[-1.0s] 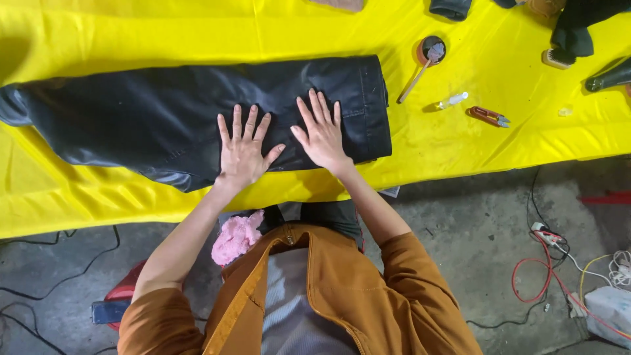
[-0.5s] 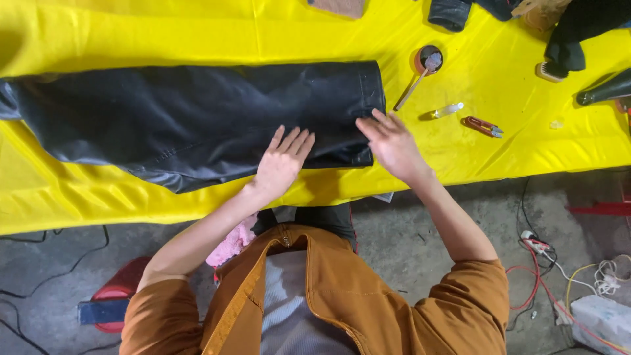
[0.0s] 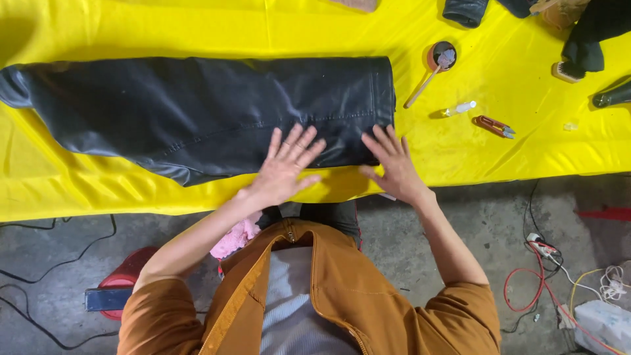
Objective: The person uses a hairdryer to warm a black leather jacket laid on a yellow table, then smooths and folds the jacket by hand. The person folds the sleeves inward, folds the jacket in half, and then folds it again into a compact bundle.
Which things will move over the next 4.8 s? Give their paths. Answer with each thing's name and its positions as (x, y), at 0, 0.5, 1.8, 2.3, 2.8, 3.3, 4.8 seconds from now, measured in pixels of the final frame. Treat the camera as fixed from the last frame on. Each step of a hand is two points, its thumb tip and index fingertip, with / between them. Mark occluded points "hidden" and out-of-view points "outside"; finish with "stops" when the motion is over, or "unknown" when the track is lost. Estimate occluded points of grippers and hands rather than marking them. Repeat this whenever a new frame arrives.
black leather jacket: (209, 116) (208, 118) (207, 114) (205, 116) (184, 127) (143, 128) (160, 128)
left hand: (318, 178)/(322, 143) (216, 143)/(190, 118) (286, 118)/(263, 90) (286, 117)/(263, 90) (141, 62)/(177, 52) (44, 85)/(36, 61) (180, 50)/(163, 28)
right hand: (362, 170)/(363, 136) (342, 135)/(349, 109) (380, 91)/(397, 94) (377, 87)/(382, 82) (210, 31)/(224, 12) (69, 86)/(71, 50) (211, 149)/(224, 108)

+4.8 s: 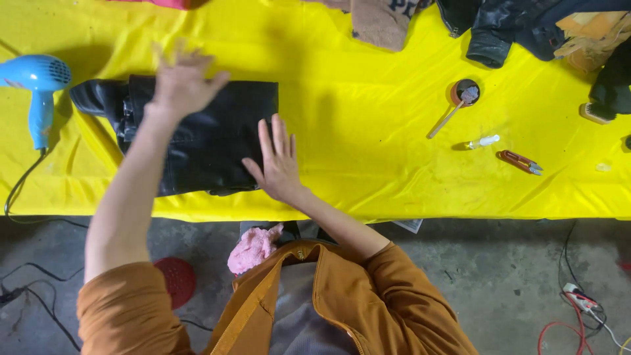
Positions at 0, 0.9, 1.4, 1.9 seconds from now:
left hand: (228, 72)/(215, 54) (191, 95)/(174, 71) (169, 86)/(153, 61) (156, 92)/(139, 63)
right hand: (244, 157)/(259, 122) (221, 168)/(220, 133) (266, 131)/(280, 119) (259, 125)/(267, 120)

